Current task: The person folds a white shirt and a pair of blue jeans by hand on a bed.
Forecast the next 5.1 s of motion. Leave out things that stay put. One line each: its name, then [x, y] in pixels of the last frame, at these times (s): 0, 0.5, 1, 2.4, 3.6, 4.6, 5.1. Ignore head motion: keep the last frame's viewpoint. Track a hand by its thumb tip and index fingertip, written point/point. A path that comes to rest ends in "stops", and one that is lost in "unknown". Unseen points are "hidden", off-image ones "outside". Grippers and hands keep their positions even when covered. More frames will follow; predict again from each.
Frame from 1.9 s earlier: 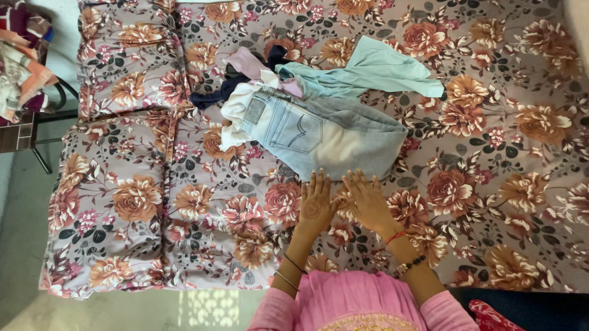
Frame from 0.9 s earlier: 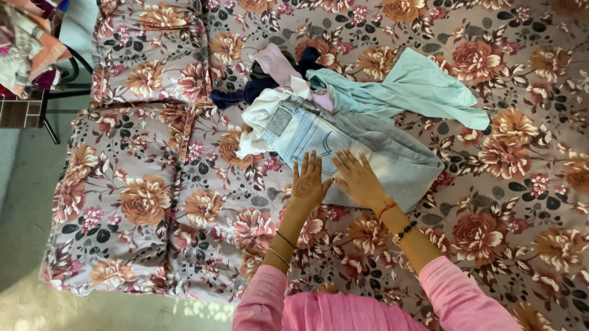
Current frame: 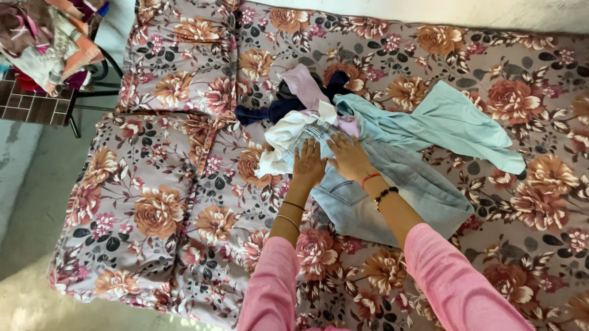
white shirt: [285, 136] [285, 136] [289, 141] [415, 191] [396, 218] [411, 231] [410, 221]
left hand: [325, 159]/[316, 141] [323, 157]/[316, 137] [325, 155]/[313, 130] [376, 198]/[370, 196] [431, 235]/[427, 229] [407, 249]/[394, 238] [351, 217]/[345, 214]
right hand: [330, 160]/[329, 140] [323, 147]/[326, 133] [324, 139]/[324, 135] [523, 202]/[515, 195] [442, 242]/[451, 236] [465, 233]/[465, 228] [516, 227]/[517, 248]

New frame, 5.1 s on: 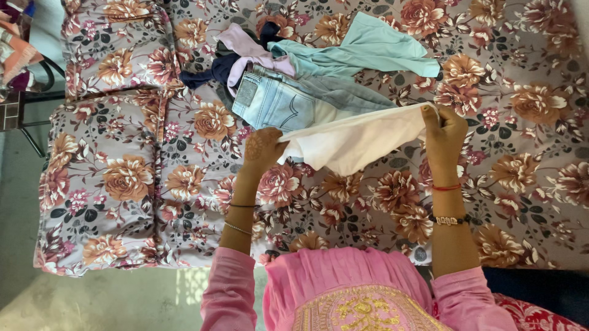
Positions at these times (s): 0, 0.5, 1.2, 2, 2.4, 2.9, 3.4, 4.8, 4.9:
white shirt: [354, 140] [339, 115] [325, 130] [320, 160] [321, 168] [322, 175] [319, 156] [304, 152] [304, 151]
left hand: [287, 141]/[282, 140] [265, 102]/[272, 80] [261, 179]/[266, 164] [264, 216]/[266, 216] [262, 223]/[265, 222] [264, 219]/[268, 218] [256, 162]/[257, 159] [256, 133]/[256, 130] [256, 128]/[255, 128]
right hand: [425, 107]/[430, 128] [425, 91]/[419, 92] [386, 178]/[384, 175] [381, 215]/[377, 214] [384, 220]/[381, 221] [387, 213]/[385, 214] [384, 154]/[386, 150] [353, 134]/[356, 129] [350, 138]/[356, 133]

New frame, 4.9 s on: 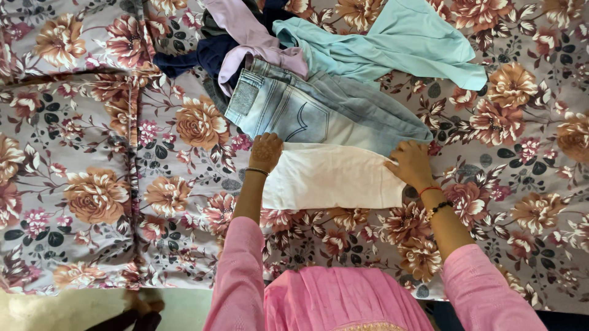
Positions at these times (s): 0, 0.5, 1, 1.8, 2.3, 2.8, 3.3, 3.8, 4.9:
white shirt: [333, 176] [336, 185] [345, 182] [368, 222] [362, 237] [364, 232] [364, 236] stops
left hand: [281, 146]/[279, 145] [284, 158]/[285, 153] [279, 160]/[277, 158] [300, 240]/[300, 234] [297, 261]/[295, 258] [350, 265]/[343, 249] [366, 282]/[367, 266] stops
right hand: [386, 165]/[393, 159] [394, 179]/[405, 179] [427, 181]/[430, 179] [449, 255]/[445, 251] [437, 283]/[433, 274] [438, 235]/[437, 228] [432, 225]/[417, 217] [437, 216]/[437, 214] [438, 225]/[441, 227]

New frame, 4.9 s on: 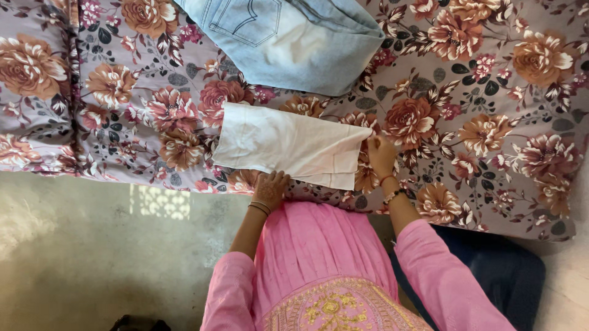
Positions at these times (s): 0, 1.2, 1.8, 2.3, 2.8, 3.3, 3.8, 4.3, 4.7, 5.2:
white shirt: [290, 145] [289, 144] [296, 146] [310, 115] [302, 105] [299, 134] [293, 123] [295, 118] [315, 129] [316, 132]
left hand: [282, 190]/[287, 176] [208, 158]/[207, 161] [231, 159]/[224, 165] [223, 84]/[227, 92] [226, 122]/[225, 128] [230, 147]/[223, 142] [238, 131]/[237, 121] [234, 83]/[227, 87] [294, 84]/[291, 95] [321, 109]/[317, 109]
right hand: [370, 138]/[373, 141] [347, 180]/[346, 178] [345, 181]/[348, 180] [387, 118]/[387, 118] [376, 143]/[377, 140] [313, 157]/[319, 144] [240, 136]/[238, 128] [241, 139]/[239, 127] [309, 161]/[306, 156] [341, 164]/[339, 160]

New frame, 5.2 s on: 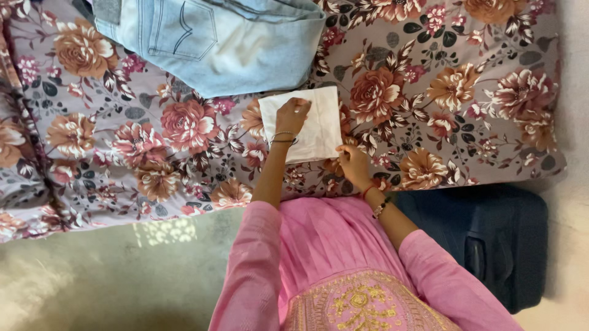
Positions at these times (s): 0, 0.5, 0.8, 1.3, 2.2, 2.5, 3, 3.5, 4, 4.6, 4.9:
white shirt: [308, 127] [302, 125] [303, 124] [311, 128] [309, 123] [311, 125] [311, 130] [315, 128] [313, 129] [296, 125] [297, 124]
left hand: [308, 103]/[304, 104] [272, 157]/[265, 157] [268, 160]/[269, 163] [273, 164]/[276, 167] [267, 131]/[274, 135] [268, 128]/[270, 128] [276, 140]/[271, 141] [283, 137]/[278, 140] [283, 138]/[276, 141] [285, 141]/[286, 146] [283, 139]/[291, 141]
right hand: [340, 153]/[337, 149] [338, 153]/[335, 150] [339, 152]/[337, 148] [326, 150]/[332, 154] [346, 110]/[342, 109] [341, 107]/[347, 99] [333, 121]/[334, 107] [351, 131]/[358, 119] [340, 125]/[346, 120] [294, 142]/[290, 130] [290, 152]/[293, 134]

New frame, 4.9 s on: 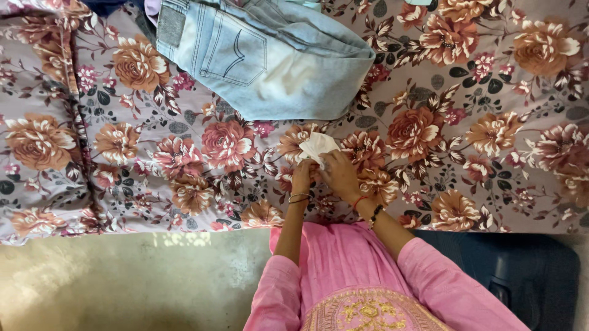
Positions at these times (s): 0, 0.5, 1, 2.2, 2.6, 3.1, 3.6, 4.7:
white shirt: [318, 147] [376, 161] [422, 193] [455, 181] stops
light blue jeans: [270, 60] [270, 60] [270, 60] [270, 60] [270, 60] [270, 60] [281, 24] [303, 119]
left hand: [308, 161]/[316, 163] [364, 182]/[364, 182] [418, 230]/[435, 212] [317, 172]/[316, 151] [298, 115]/[290, 93] outside outside [232, 181]/[232, 181]
right hand: [317, 174]/[322, 158] [401, 173]/[403, 165] [466, 219]/[476, 212] [327, 168]/[325, 150] [303, 112]/[297, 92] [342, 43]/[345, 18] [353, 53]/[370, 45] [337, 168]/[336, 145]

